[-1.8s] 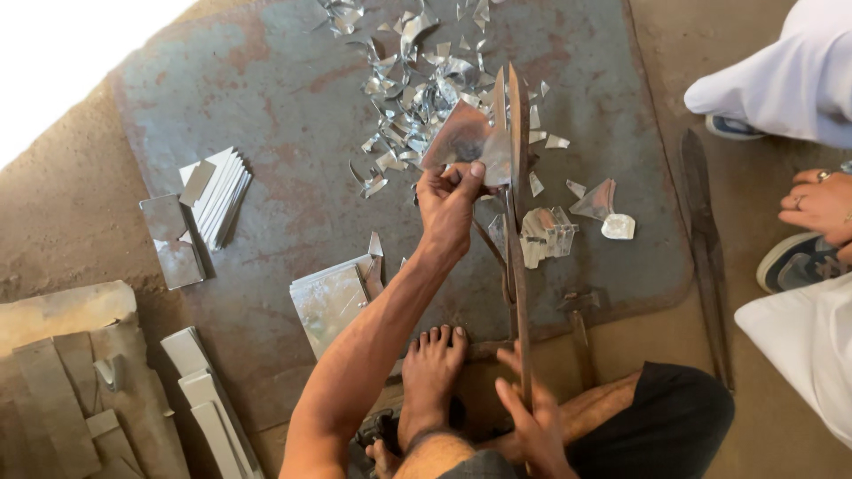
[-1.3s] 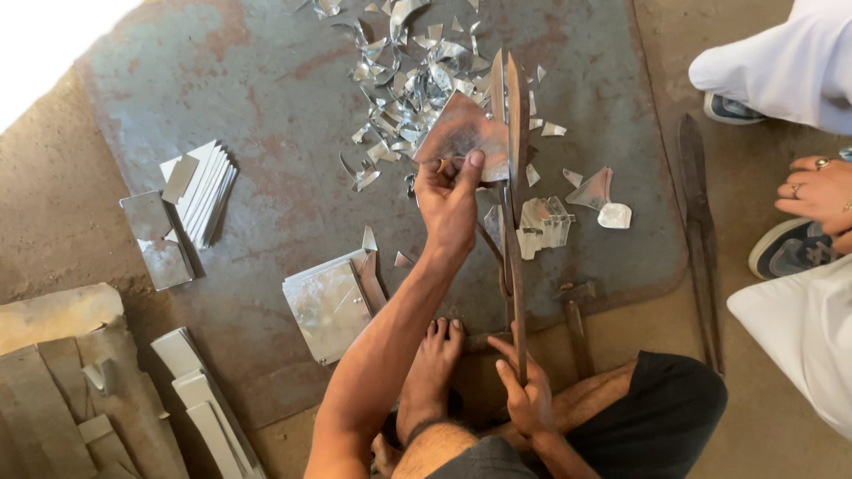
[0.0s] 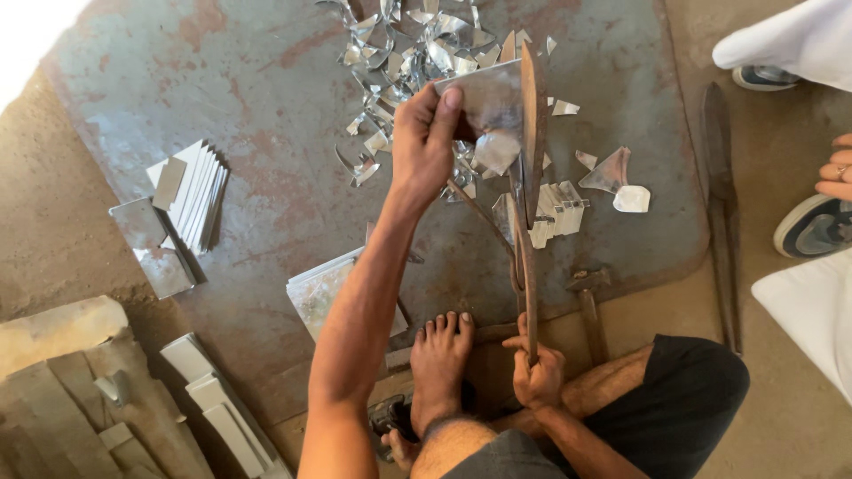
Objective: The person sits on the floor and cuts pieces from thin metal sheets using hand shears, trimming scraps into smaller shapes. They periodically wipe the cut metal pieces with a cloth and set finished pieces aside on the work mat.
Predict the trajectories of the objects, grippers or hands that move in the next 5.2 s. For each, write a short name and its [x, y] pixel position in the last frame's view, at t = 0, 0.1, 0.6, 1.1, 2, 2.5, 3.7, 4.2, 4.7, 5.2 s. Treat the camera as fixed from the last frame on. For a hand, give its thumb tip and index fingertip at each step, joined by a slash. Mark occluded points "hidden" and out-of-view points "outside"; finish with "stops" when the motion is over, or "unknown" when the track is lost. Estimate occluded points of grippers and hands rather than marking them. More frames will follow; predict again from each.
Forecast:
large rusty hand shears: [524, 210] [522, 211] [523, 233] [526, 224] [534, 238] [531, 233] [514, 224] [519, 265] [525, 298] [515, 294]
partly cut shiny metal sheet: [486, 106] [483, 113] [483, 149] [483, 145] [495, 157] [510, 144] [494, 154] hidden hidden hidden
left hand: [455, 91]/[469, 108] [452, 98]/[472, 109] [443, 138]/[463, 147] [444, 136]/[478, 75] [453, 139]/[490, 106] [496, 111]/[497, 38] [500, 93]/[479, 97] [663, 216]/[603, 180] [606, 233]/[559, 208] [585, 214]/[669, 143]
right hand: [521, 349]/[508, 343] [521, 352]/[509, 344] [518, 431]/[503, 407] [510, 410]/[495, 383] [515, 436]/[504, 401] [513, 428]/[498, 392] [509, 400]/[517, 351] [515, 439]/[522, 393] [525, 445]/[515, 415] [500, 435]/[507, 395]

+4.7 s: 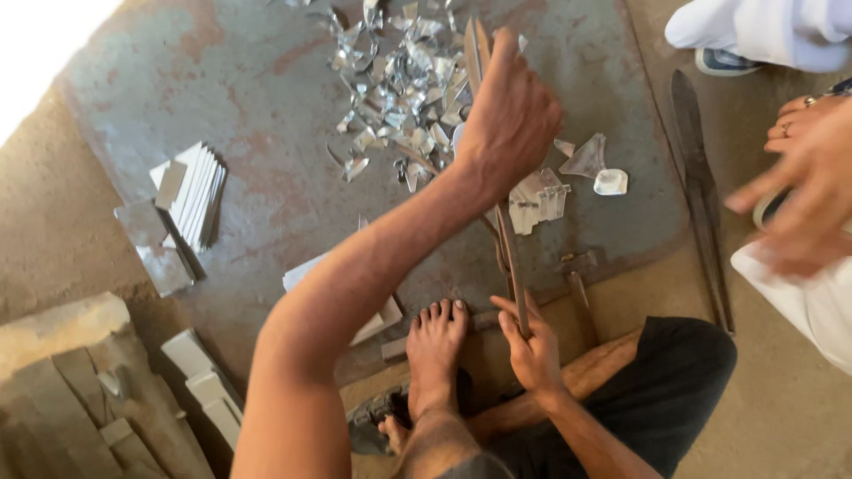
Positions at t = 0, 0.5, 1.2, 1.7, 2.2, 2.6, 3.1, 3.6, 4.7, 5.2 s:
large rusty hand shears: [501, 206] [496, 205] [495, 171] [499, 169] [499, 166] [501, 173] [514, 181] [521, 183] [517, 186] [489, 187]
partly cut shiny metal sheet: hidden hidden [481, 110] [485, 107] [483, 103] [483, 114] [495, 105] [498, 100] [488, 127] [463, 139]
small rounded metal cutout: hidden hidden hidden hidden hidden hidden hidden hidden [493, 168] [480, 182]
left hand: [546, 129]/[512, 114] [524, 106]/[560, 39] [459, 46]/[478, 62] [453, 45]/[482, 38] [442, 46]/[474, 52] [427, 65]/[463, 71] [424, 94]/[459, 119] [423, 95]/[463, 115] [431, 128]/[459, 150] [417, 145]/[442, 168]
right hand: [503, 317]/[497, 303] [485, 313]/[491, 289] [483, 306]/[487, 282] [490, 310]/[491, 287] [494, 318]/[496, 291] [495, 312]/[504, 286] [492, 317]/[509, 288] [489, 300]/[504, 274] [497, 304]/[509, 272] [487, 316]/[491, 284]

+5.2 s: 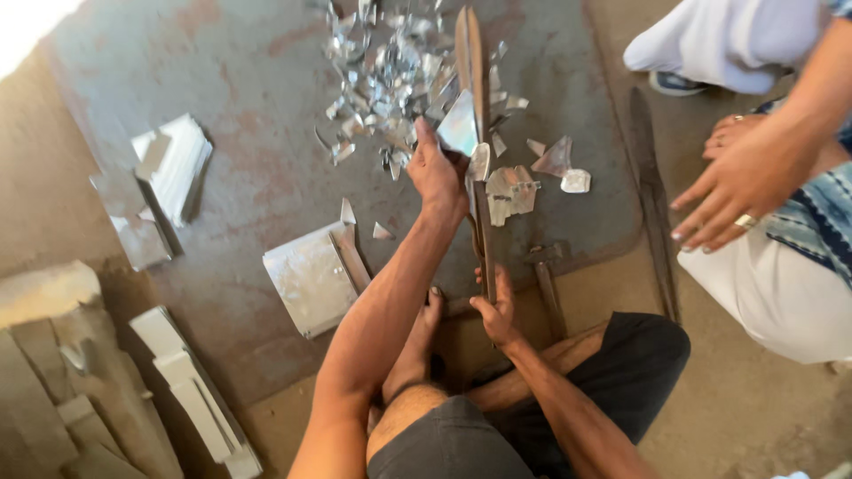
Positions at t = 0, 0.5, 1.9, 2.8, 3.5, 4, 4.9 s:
large rusty hand shears: [479, 180] [454, 170] [445, 171] [455, 152] [460, 154] [457, 155] [464, 134]
partly cut shiny metal sheet: [459, 128] [436, 136] [534, 142] stops
small rounded metal cutout: [481, 161] [457, 167] [555, 171] stops
rectangular shiny metal sheet: [310, 283] [310, 283] [310, 283] [310, 283] [264, 277] [240, 280] [383, 237]
left hand: [419, 126]/[442, 150] [396, 133]/[422, 144] [378, 319]/[381, 316] [285, 277]/[260, 270] [287, 293]/[216, 266] [224, 334]/[248, 217] [291, 305]/[250, 269]
right hand: [476, 301]/[481, 270] [459, 293]/[485, 261] [557, 164]/[555, 163] [450, 267]/[466, 226] [450, 268]/[469, 234] [426, 283]/[426, 267] [446, 240]/[436, 255]

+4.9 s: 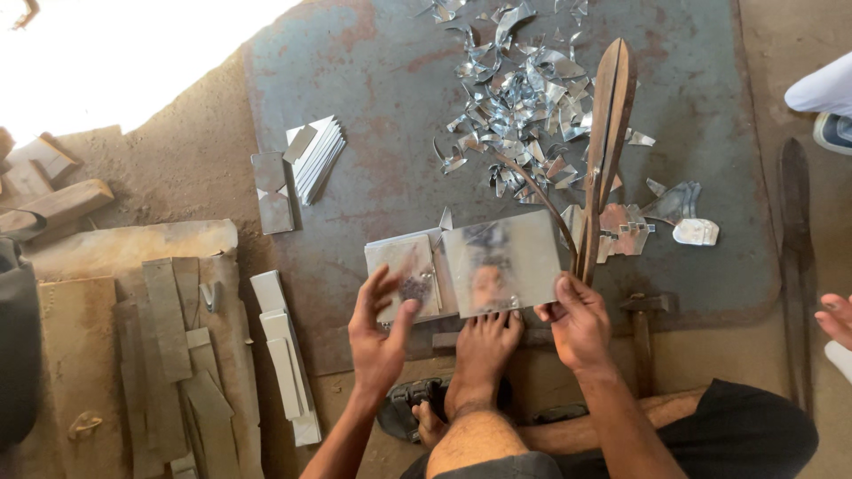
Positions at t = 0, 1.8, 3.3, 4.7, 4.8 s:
large rusty hand shears: [595, 193] [595, 193] [595, 193] [617, 189] [617, 187]
rectangular shiny metal sheet: [502, 263] hidden [561, 227] [568, 85] [568, 84]
crumpled yellow cloth: hidden outside [517, 228] [530, 117] [531, 117]
left hand: [416, 307]/[389, 268] outside [531, 230]/[517, 203] [554, 118]/[499, 79] [555, 118]/[499, 78]
right hand: [564, 280]/[552, 292] [516, 283]/[528, 279] [624, 262]/[610, 254] [581, 351]/[574, 349] [581, 347]/[576, 343]

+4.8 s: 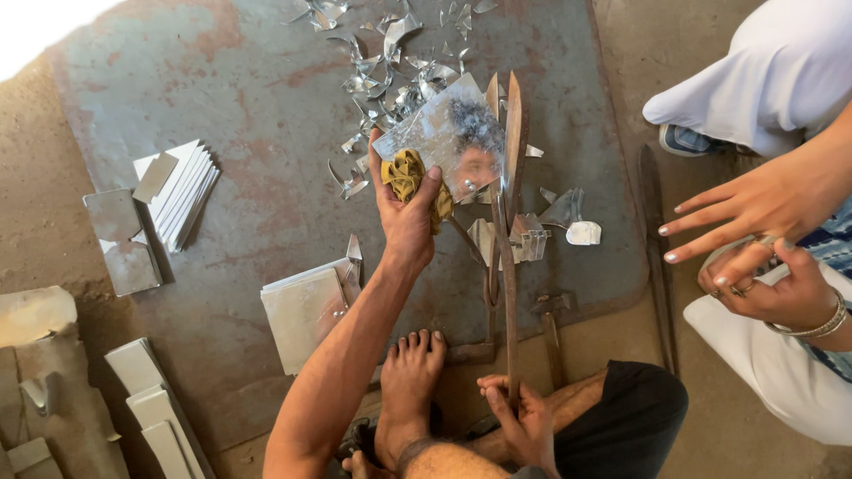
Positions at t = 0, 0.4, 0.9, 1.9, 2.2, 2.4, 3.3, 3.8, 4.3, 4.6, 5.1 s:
large rusty hand shears: [503, 220] [502, 220] [501, 216] [491, 228] [491, 226] [498, 227] [487, 229] [495, 230] [495, 220] [496, 225] [493, 227]
rectangular shiny metal sheet: [446, 138] [447, 139] [446, 137] [440, 166] [440, 161] [446, 178] [441, 155] [451, 146] [458, 152] [450, 178] [448, 178]
crumpled yellow cloth: [413, 181] [412, 174] [413, 169] [401, 185] [397, 176] [403, 187] [400, 142] [406, 131] [412, 124] [416, 158] [413, 157]
left hand: [437, 172]/[376, 129] [438, 170]/[376, 125] [449, 174]/[377, 122] [434, 197]/[382, 134] [430, 193]/[382, 123] [432, 207]/[391, 144] [424, 183]/[410, 91] [434, 174]/[417, 79] [431, 122]/[400, 89] [425, 142]/[417, 128] [422, 155]/[414, 124]
right hand: [490, 388]/[485, 382] [485, 372]/[496, 341] [485, 353]/[499, 320] [479, 370]/[498, 334] [480, 365]/[493, 335] [486, 390]/[482, 363] [476, 377]/[481, 344] [478, 355]/[488, 326] [480, 350]/[485, 325] [482, 377]/[480, 350] [476, 376]/[480, 344]

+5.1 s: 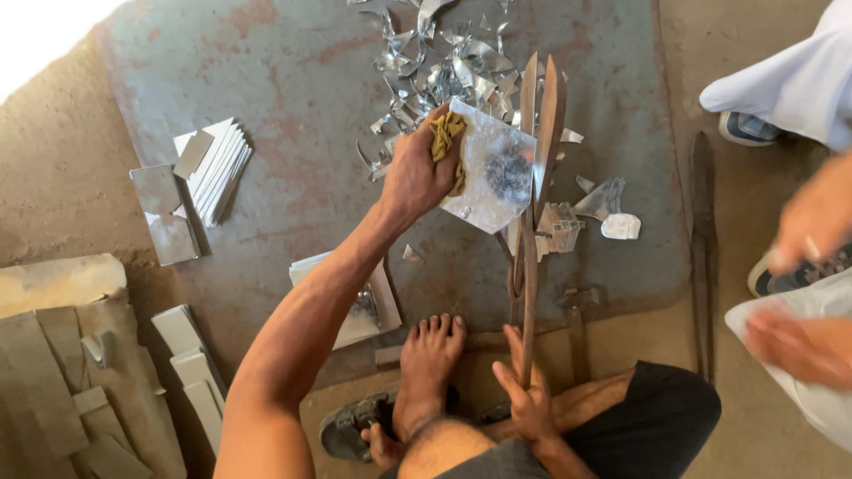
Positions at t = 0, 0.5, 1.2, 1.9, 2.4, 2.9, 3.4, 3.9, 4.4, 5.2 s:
rectangular shiny metal sheet: [485, 162] [482, 144] [486, 128] [481, 157] [481, 159] [480, 179] [477, 182] [477, 141] [481, 141] [494, 147]
crumpled yellow cloth: [447, 141] [468, 100] [446, 62] [458, 192] [459, 200] [458, 218] [457, 222] [443, 146] [443, 146] [455, 144]
left hand: [458, 137]/[451, 102] [469, 114]/[482, 57] [454, 66]/[446, 35] [484, 176]/[450, 147] [485, 186]/[440, 154] [483, 200]/[425, 163] [481, 207]/[419, 168] [472, 166]/[448, 73] [473, 164]/[446, 76] [474, 123]/[454, 89]
right hand: [500, 368]/[507, 335] [495, 363]/[515, 326] [502, 341]/[512, 315] [506, 369]/[513, 339] [504, 355]/[517, 324] [504, 380]/[493, 364] [502, 384]/[495, 362] [511, 375]/[514, 340] [493, 357]/[509, 328] [505, 350]/[518, 323]

